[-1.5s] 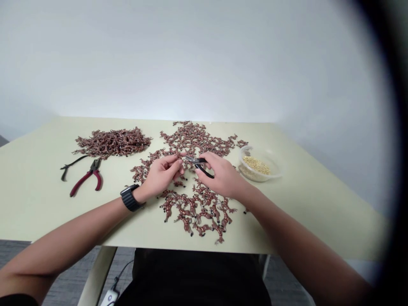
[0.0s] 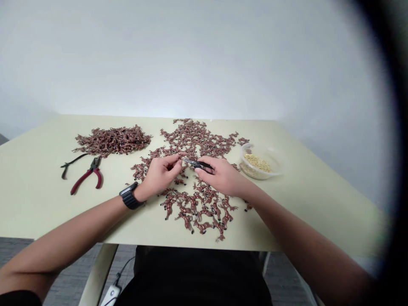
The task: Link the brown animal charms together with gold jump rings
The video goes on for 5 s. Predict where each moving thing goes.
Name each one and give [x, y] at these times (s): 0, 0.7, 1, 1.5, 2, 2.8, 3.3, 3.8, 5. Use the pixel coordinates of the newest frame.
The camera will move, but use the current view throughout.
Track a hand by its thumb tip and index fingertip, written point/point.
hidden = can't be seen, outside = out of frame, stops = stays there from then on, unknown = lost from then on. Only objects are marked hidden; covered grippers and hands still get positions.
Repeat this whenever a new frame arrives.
left hand: [183, 163]/[180, 173] [182, 159]/[174, 169] [183, 162]/[175, 171] [184, 161]/[184, 170] [184, 162]/[173, 171] [180, 165]/[188, 147] [182, 156]/[188, 156] stops
right hand: [197, 170]/[202, 175] [201, 168]/[199, 159] [200, 172]/[195, 161] [201, 173]/[195, 162] [200, 173]/[196, 164] [199, 161]/[197, 172] [201, 166]/[201, 160] [200, 167]/[201, 166] [200, 166]/[201, 166]

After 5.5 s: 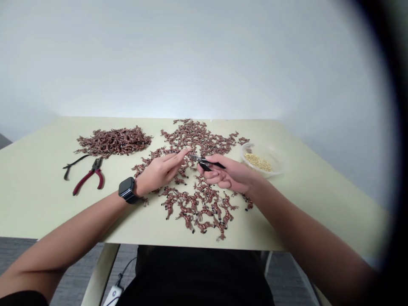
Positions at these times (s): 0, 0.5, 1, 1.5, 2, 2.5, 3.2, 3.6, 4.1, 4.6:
left hand: [183, 167]/[190, 151] [182, 156]/[183, 167] [183, 157]/[186, 167] [183, 157]/[185, 169] [182, 165]/[190, 152] [184, 158]/[189, 163] [184, 158]/[183, 171] [184, 158]/[184, 170] [184, 159]/[181, 173] [185, 159]/[181, 173]
right hand: [204, 159]/[202, 173] [201, 168]/[199, 162] [201, 168]/[200, 164] [201, 168]/[201, 165] [203, 162]/[201, 175] [200, 168]/[202, 167] stops

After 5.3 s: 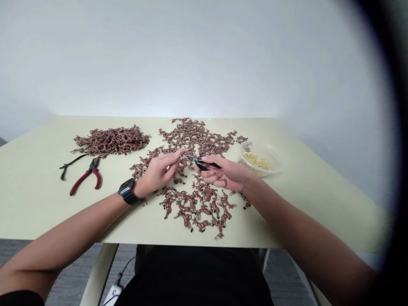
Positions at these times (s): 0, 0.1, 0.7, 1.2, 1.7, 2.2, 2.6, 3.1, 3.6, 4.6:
left hand: [180, 163]/[187, 150] [179, 160]/[186, 149] [180, 154]/[186, 163] [180, 157]/[187, 153] [174, 159]/[184, 145] [180, 157]/[184, 148] [180, 157]/[185, 148] [179, 161]/[186, 150] [178, 157]/[184, 152] [179, 158]/[185, 154]
right hand: [201, 159]/[200, 172] [200, 159]/[199, 170] [198, 168]/[198, 164] [196, 166]/[200, 168] [199, 157]/[196, 171] [196, 165]/[198, 164] [196, 165]/[198, 165] [198, 161]/[197, 172] [197, 164]/[198, 164] [196, 167]/[199, 167]

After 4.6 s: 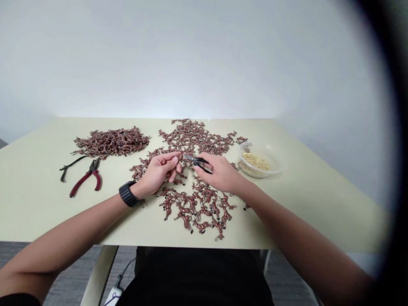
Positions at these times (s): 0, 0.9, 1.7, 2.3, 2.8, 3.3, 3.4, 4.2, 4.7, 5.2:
black-handled pliers: [198, 162] [198, 166] [198, 161] [189, 160] [200, 156] [199, 159] [200, 159] [195, 164] [197, 162] [196, 169]
left hand: [179, 159]/[185, 155] [174, 163]/[184, 154] [179, 160]/[184, 158] [177, 161]/[181, 148] [179, 159]/[182, 150] [178, 158]/[179, 158] [179, 162]/[178, 161] [179, 168]/[178, 161] [178, 158]/[180, 155] [178, 164]/[183, 155]
right hand: [196, 168]/[199, 168] [198, 162]/[196, 176] [196, 167]/[195, 164] [194, 162]/[192, 172] [197, 160]/[199, 166] [197, 165]/[199, 163] [197, 165]/[198, 163] [193, 170]/[195, 173] [194, 169]/[198, 172] [194, 166]/[195, 179]

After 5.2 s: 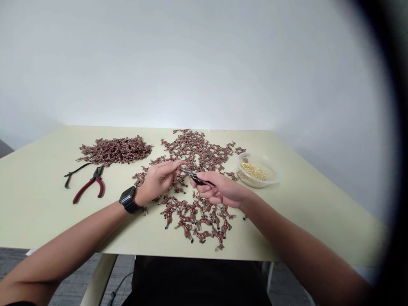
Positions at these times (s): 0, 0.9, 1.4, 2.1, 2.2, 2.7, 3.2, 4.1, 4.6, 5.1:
black-handled pliers: [197, 178] [197, 172] [198, 174] [197, 172] [197, 172] [196, 173] [198, 179] [194, 174] [207, 165] [207, 168]
brown animal charm: [180, 168] [182, 167] [182, 169] [181, 167] [181, 167] [181, 167] [185, 167] [181, 167] [175, 161] hidden
left hand: [180, 173]/[185, 164] [183, 167]/[190, 169] [184, 170]/[189, 176] [182, 167]/[186, 176] [182, 168]/[187, 174] [183, 169]/[189, 170] [179, 174]/[187, 165] [184, 170]/[189, 166] [177, 161]/[177, 153] unknown
right hand: [196, 176]/[196, 188] [196, 179]/[199, 179] [195, 179]/[201, 182] [196, 178]/[197, 176] [196, 179]/[196, 176] [196, 179]/[197, 177] [198, 172]/[198, 186] [193, 177]/[193, 181] [203, 166]/[203, 168] [203, 169]/[205, 164]

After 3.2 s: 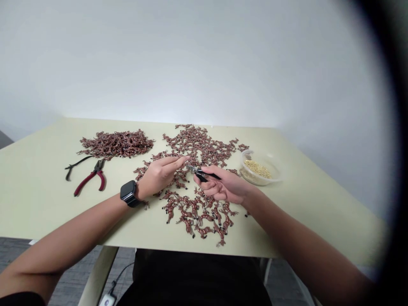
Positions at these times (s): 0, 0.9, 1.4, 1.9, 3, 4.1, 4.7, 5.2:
black-handled pliers: [201, 174] [198, 169] [211, 161] [210, 164] [213, 169] [213, 169] hidden hidden
brown animal charm: [187, 162] [184, 162] [177, 156] hidden hidden hidden hidden hidden
brown animal charm: hidden hidden hidden hidden hidden [196, 188] [193, 172] [193, 171]
left hand: [181, 169]/[189, 160] [186, 165]/[192, 161] [179, 156]/[179, 148] unknown
right hand: [201, 168]/[200, 182] [196, 172]/[195, 176] [205, 162]/[205, 164] [205, 165]/[207, 160] [247, 164]/[246, 166] [249, 159]/[249, 160] [200, 166]/[197, 168] [203, 167]/[201, 169]

